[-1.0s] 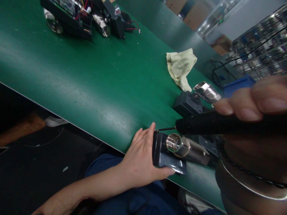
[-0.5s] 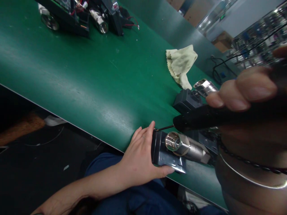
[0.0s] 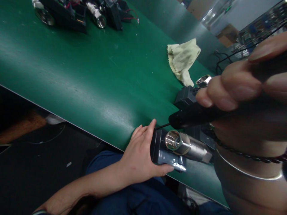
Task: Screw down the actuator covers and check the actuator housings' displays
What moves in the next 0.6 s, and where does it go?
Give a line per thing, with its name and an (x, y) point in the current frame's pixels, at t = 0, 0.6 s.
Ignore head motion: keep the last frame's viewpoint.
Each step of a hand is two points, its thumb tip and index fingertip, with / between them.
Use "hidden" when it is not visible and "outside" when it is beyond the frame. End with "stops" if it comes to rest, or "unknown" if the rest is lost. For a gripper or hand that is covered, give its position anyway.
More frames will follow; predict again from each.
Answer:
left hand: (169, 168)/(156, 119) (163, 160)/(152, 119)

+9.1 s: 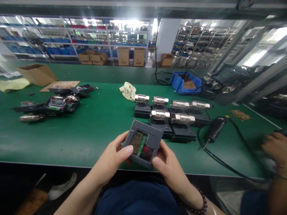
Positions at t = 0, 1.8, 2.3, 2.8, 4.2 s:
grey actuator with steel valve: (143, 144) (169, 151) (169, 145) (146, 146) (154, 147)
left hand: (137, 147)/(139, 134) (164, 128)/(163, 135) (162, 174)/(148, 125) (148, 161)/(134, 131) (155, 164)/(134, 128)

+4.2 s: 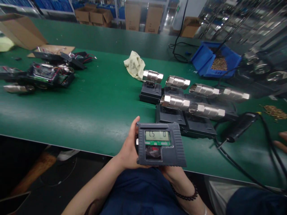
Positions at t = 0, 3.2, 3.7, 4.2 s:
grey actuator with steel valve: (160, 145) (159, 145) (160, 145) (188, 149)
left hand: (159, 168)/(135, 115) (158, 169)/(136, 116) (160, 168)/(136, 115) (166, 160)/(157, 122)

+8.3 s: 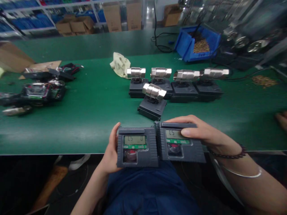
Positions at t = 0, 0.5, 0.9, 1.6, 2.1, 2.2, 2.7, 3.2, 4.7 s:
grey actuator with steel valve: (181, 142) (177, 143) (176, 143) (180, 141) (180, 143) (181, 143) (180, 144) (178, 140) (193, 118)
right hand: (177, 134)/(161, 128) (176, 133)/(162, 127) (176, 132)/(163, 128) (179, 134)/(161, 125) (180, 135)/(161, 127) (179, 135)/(161, 128) (179, 135)/(161, 128) (177, 131)/(161, 127) (193, 129)/(191, 118)

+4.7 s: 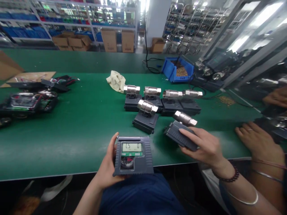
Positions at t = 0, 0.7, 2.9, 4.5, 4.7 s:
grey actuator with steel valve: (182, 131) (170, 127) (169, 125) hidden hidden
left hand: (130, 175)/(115, 133) (132, 179)/(114, 133) (97, 125)/(98, 121) (24, 111)/(9, 108) (25, 107)/(8, 104)
right hand: (183, 141)/(180, 131) (178, 142)/(166, 140) (211, 109)/(217, 102) unknown

